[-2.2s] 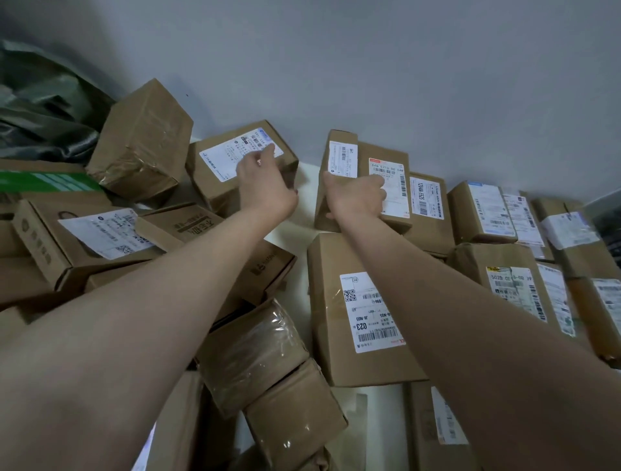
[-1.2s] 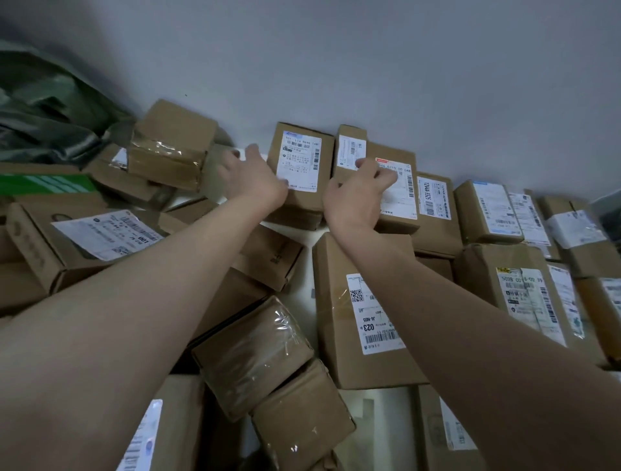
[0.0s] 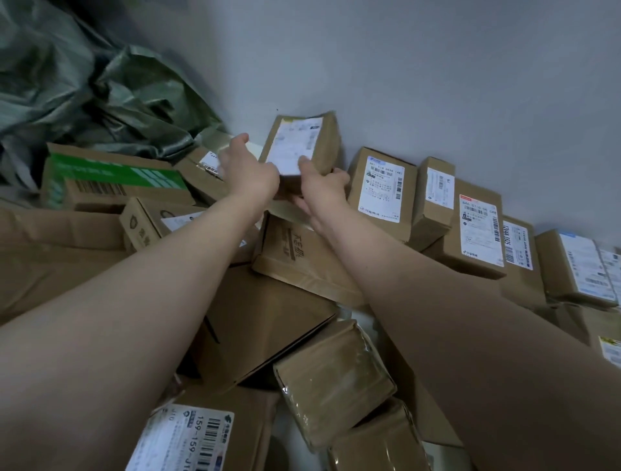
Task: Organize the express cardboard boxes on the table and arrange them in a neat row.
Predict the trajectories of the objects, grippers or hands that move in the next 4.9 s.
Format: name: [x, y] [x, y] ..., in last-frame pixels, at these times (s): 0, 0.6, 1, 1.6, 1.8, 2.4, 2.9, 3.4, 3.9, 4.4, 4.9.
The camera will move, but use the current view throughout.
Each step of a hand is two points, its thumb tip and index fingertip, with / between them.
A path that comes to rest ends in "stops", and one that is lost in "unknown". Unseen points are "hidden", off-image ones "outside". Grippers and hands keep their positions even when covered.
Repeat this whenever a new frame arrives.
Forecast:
taped box with yellow-cornered label: [301, 149] [311, 176] stops
small slim cardboard box: [204, 170] [204, 170] [204, 170] [202, 174] [208, 173] [216, 157] [248, 137] [253, 148] [248, 154] stops
flat box with shield logo: [165, 223] [165, 223] [165, 223] [165, 223] [165, 223] [165, 223] [165, 223] [165, 223] [186, 249] [170, 229] [184, 268]
flat box with printed text: [306, 260] [306, 260] [306, 260] [306, 260] [306, 260] [306, 260] [306, 260] [306, 260] [312, 268] [299, 268] [307, 293]
left hand: [265, 163]/[243, 134] [284, 192]/[275, 165] [297, 195]/[287, 181] [179, 159]/[170, 153] [177, 136]/[186, 139] [200, 90]/[204, 128] [234, 136]/[230, 125] [233, 158]/[238, 156] [226, 224]/[207, 207] [193, 200]/[202, 171] [206, 229]/[239, 213]
right hand: [296, 157]/[328, 170] [341, 194]/[333, 184] [346, 223]/[338, 214] [265, 199]/[272, 185] [237, 184]/[251, 177] [220, 165]/[232, 165] [218, 175]/[217, 167] [239, 185]/[228, 186] [278, 233]/[314, 224] [288, 265]/[306, 258] [258, 324]/[303, 283]

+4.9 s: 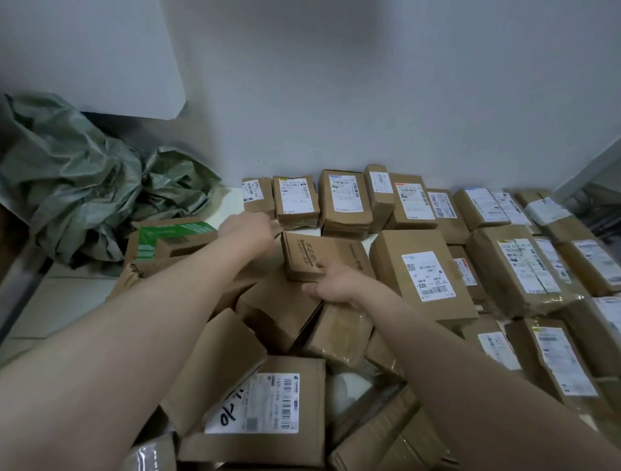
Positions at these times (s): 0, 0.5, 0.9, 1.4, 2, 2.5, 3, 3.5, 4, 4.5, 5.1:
flat box with shield logo: [264, 254] [250, 244] [262, 229] [267, 227] [267, 232] [243, 252] [238, 237] [243, 249] [249, 258] stops
flat box with printed text: [325, 257] [322, 258] [323, 257] [349, 254] [356, 253] [357, 261] stops
flat cardboard mailer box: [278, 309] [278, 309] [278, 309] [278, 309] [278, 309] [276, 310] [293, 251] [298, 262] [288, 250] stops
left hand: [259, 238]/[270, 228] [253, 238]/[261, 219] [252, 233]/[258, 214] [253, 231]/[259, 210] [242, 218]/[236, 208] [229, 245]/[225, 243] [218, 229]/[208, 225] [230, 249]/[212, 238] [363, 288]/[350, 298] [490, 419]/[471, 415] outside
right hand: [303, 284]/[318, 259] [315, 284]/[324, 256] [318, 271]/[321, 251] [358, 232]/[356, 236] [303, 257]/[308, 250] [292, 282]/[294, 264] [301, 211]/[316, 185] [325, 269]/[312, 268] [405, 316]/[395, 312] [560, 439]/[545, 435] outside

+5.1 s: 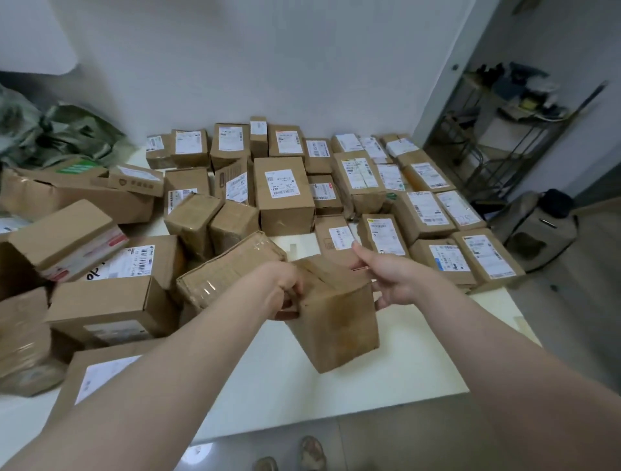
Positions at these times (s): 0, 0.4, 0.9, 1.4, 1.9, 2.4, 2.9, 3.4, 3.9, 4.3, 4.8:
large taped box with white label: [333, 313] [327, 309] [355, 331] [504, 351] [514, 344] [511, 346] [511, 346] [511, 346] [515, 314] [500, 304] [500, 304]
left hand: [296, 295]/[303, 289] [298, 281]/[291, 302] [341, 342]/[338, 340] [494, 370]/[493, 365] [493, 333]/[466, 316] [500, 271]/[485, 243] [458, 278]/[459, 248] [457, 264]/[441, 250] [493, 294]/[468, 283] [437, 287]/[417, 271] [246, 258]/[225, 250]
right hand: [352, 244]/[344, 272] [362, 282]/[348, 296] [374, 314]/[374, 338] [540, 338]/[536, 358] [546, 333]/[546, 351] [530, 259]/[533, 262] [497, 267]/[523, 261] [517, 270]/[511, 291] [536, 308]/[531, 315] [500, 353]/[492, 356] [314, 271]/[311, 275]

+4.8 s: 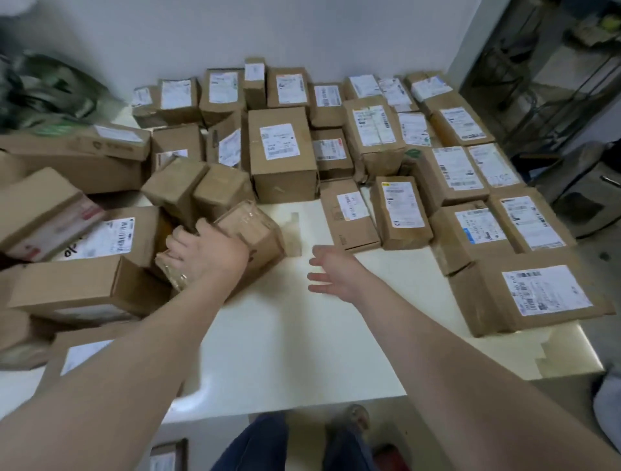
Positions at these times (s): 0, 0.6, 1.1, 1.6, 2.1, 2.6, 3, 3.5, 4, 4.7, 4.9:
long worn box with printed side: [231, 248] [296, 327] [389, 344] [422, 273] [403, 265] [384, 271] [423, 276] [412, 272] stops
small taped box with red-marked label: [222, 190] [222, 190] [222, 190] [222, 190] [232, 187] [255, 205] [261, 220] [285, 236] [286, 217] [315, 207] [315, 207]
small taped box with blue-marked label: [176, 188] [176, 188] [176, 188] [176, 188] [176, 188] [176, 188] [176, 188] [176, 188] [176, 188] [185, 175] [208, 203]
left hand: [232, 235]/[209, 224] [264, 298]/[272, 305] [406, 301]/[396, 287] [390, 263]/[369, 247] [238, 196]/[217, 176] [260, 216]/[254, 193] [278, 238]/[232, 207] [257, 232]/[256, 232] [272, 225]/[270, 209] [192, 174]/[163, 156] [211, 209]/[205, 184]
right hand: [312, 249]/[310, 253] [322, 261]/[317, 287] [430, 316]/[423, 328] [440, 307]/[428, 298] [288, 270]/[293, 287] [332, 251]/[357, 209] [360, 280]/[375, 265] [302, 215]/[294, 237] [308, 211]/[298, 223] [254, 219]/[250, 220] [227, 179]/[219, 200]

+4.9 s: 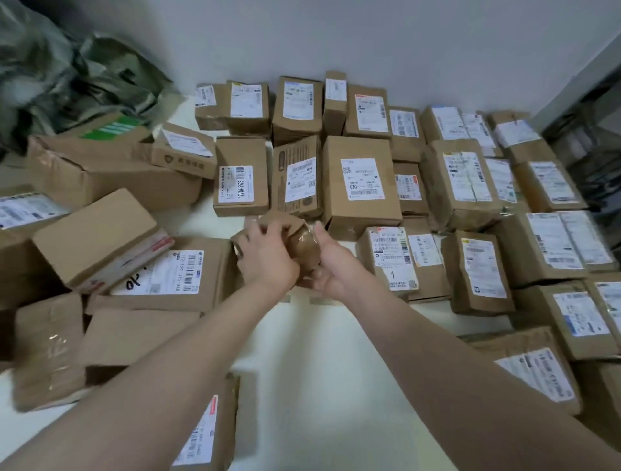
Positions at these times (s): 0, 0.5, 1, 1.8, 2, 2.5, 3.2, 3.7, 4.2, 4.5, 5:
long worn box with printed side: [524, 371] [524, 371] [524, 371] [524, 371] [524, 371] [524, 371] [524, 371] [538, 396] [495, 353] [498, 348] [498, 348]
small taped box with blue-marked label: [281, 243] [318, 257] [341, 268] [354, 258] stops
box with red-and-white tape: [102, 240] [102, 240] [102, 240] [79, 242] [116, 230] [271, 228] [309, 361] [400, 360] [411, 346] [410, 335] [410, 335]
left hand: [290, 255]/[284, 224] [278, 234]/[275, 237] [322, 267]/[317, 251] [178, 241]/[119, 184] [169, 247]/[102, 182] [252, 206]/[253, 208] [316, 348]/[278, 344] [430, 399]/[379, 323] [421, 380]/[398, 332] [390, 355]/[378, 316] [129, 281]/[108, 258]
right hand: [311, 224]/[295, 242] [318, 295]/[346, 266] [347, 303]/[372, 302] [241, 261]/[241, 261] [236, 255]/[233, 257] [280, 246]/[284, 248] [317, 367]/[324, 376] [459, 394]/[450, 399] [477, 392]/[474, 379] [423, 422]/[420, 420] [260, 294]/[265, 286]

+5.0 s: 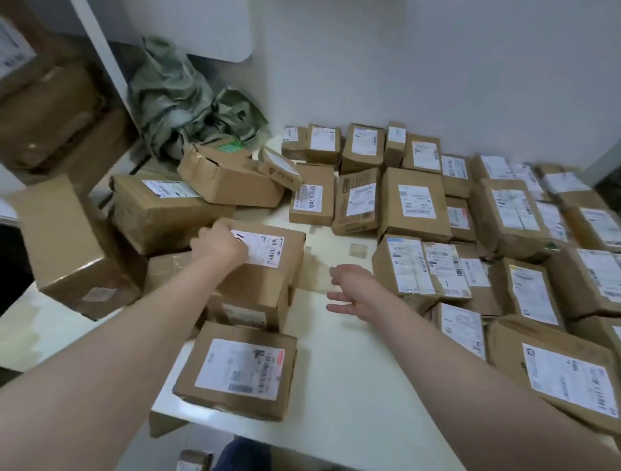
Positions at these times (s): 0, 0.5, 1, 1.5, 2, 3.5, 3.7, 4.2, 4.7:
flat box with shield logo: [280, 169] [280, 169] [280, 169] [280, 169] [280, 169] [253, 151] [248, 153] [239, 142] [239, 142]
flat box with printed text: [357, 200] [357, 200] [357, 200] [356, 193] [350, 201] [329, 179] stops
flat cardboard mailer box: [312, 193] [312, 193] [312, 193] [316, 187] [309, 189] [297, 172] [297, 172] [297, 172] hidden
box with handwritten 14-70 label: [257, 253] [311, 268] [349, 272] [342, 284] stops
large crumpled cardboard box: [228, 179] [228, 179] [228, 179] [228, 179] [228, 179] [195, 159] [194, 165] [198, 173] [276, 171]
left hand: [238, 243]/[224, 227] [271, 232]/[263, 240] [332, 223]/[337, 215] [321, 200]/[312, 187] [310, 215]/[303, 207] [171, 142]/[177, 145] [183, 151]/[181, 150] [182, 163]/[181, 139] [242, 145]/[244, 160]
right hand: [330, 272]/[332, 270] [329, 243]/[350, 245] [360, 289]/[378, 291] [361, 195]/[360, 200] [343, 214]/[347, 220] [267, 160]/[273, 161] [260, 163]/[263, 167] [251, 164]/[247, 169] [306, 148]/[287, 167]

